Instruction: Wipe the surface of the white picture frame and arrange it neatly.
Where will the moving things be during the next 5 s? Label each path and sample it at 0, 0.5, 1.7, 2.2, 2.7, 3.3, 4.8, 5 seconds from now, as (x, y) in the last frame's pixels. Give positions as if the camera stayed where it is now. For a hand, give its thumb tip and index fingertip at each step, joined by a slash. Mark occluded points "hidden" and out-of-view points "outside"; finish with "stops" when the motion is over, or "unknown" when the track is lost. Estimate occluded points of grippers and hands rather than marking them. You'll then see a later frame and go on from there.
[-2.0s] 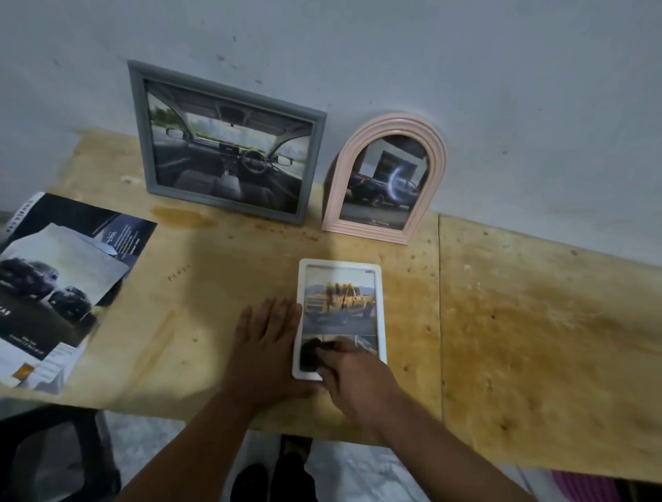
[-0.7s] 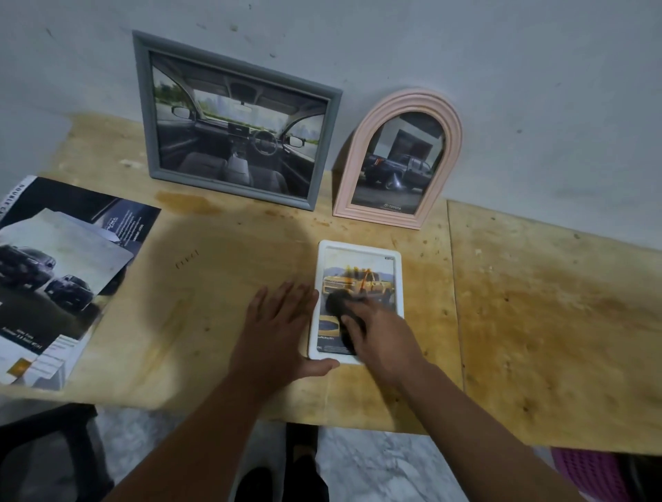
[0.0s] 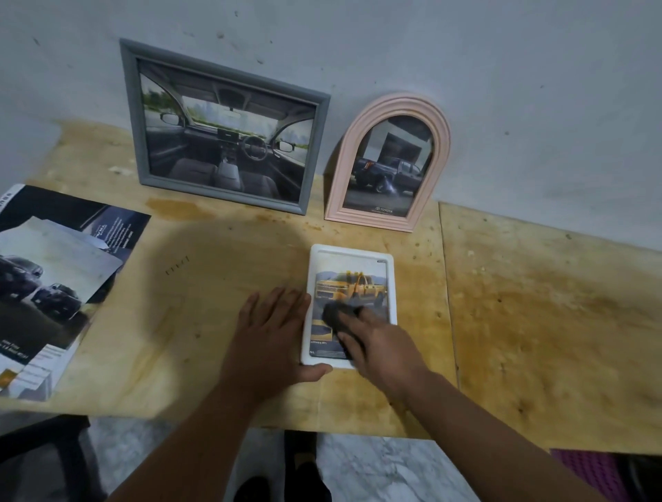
black cleaning cloth: (337, 317) (336, 279) (343, 265) (348, 300) (341, 342) (356, 331) (364, 271) (343, 294)
right hand: (342, 333)/(333, 312) (345, 288)/(341, 278) (348, 266)/(347, 261) (362, 294)/(352, 289) (352, 345)/(343, 342) (367, 333)/(354, 328) (374, 270)/(369, 265) (353, 299)/(344, 291)

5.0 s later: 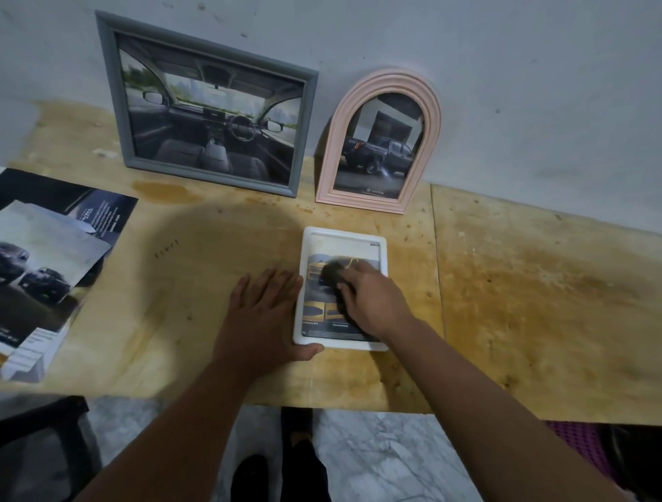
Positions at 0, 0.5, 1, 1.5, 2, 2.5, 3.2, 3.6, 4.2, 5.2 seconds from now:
black cleaning cloth: (334, 275) (355, 258) (333, 289) (312, 240) (315, 277) (315, 263) (352, 256) (350, 277) (365, 322) (328, 245)
right hand: (343, 280)/(335, 273) (365, 256)/(361, 255) (347, 281)/(337, 276) (322, 260)/(316, 244) (325, 277)/(314, 277) (322, 270)/(314, 263) (358, 266)/(363, 255) (361, 279)/(359, 269) (379, 325)/(377, 316) (346, 248)/(339, 247)

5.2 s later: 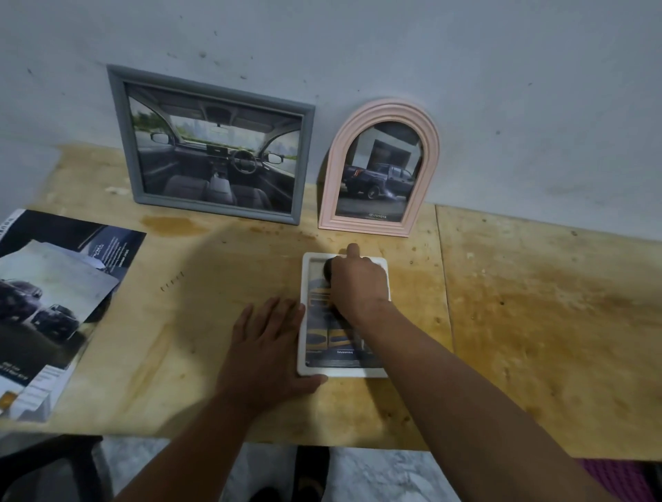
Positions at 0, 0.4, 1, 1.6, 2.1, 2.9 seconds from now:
white picture frame with yellow truck photo: (344, 314) (344, 314) (344, 314) (344, 314) (348, 317) (469, 251)
black cleaning cloth: (330, 272) (315, 278) (354, 272) (370, 334) (488, 339) (511, 363)
left hand: (324, 379)/(298, 310) (323, 376)/(297, 308) (325, 376)/(298, 309) (323, 377)/(298, 309) (322, 330)/(295, 317) (467, 260)/(442, 237)
right hand: (349, 274)/(342, 273) (330, 285)/(323, 279) (358, 272)/(360, 264) (375, 335)/(369, 329) (462, 330)/(494, 307) (514, 259)/(521, 246)

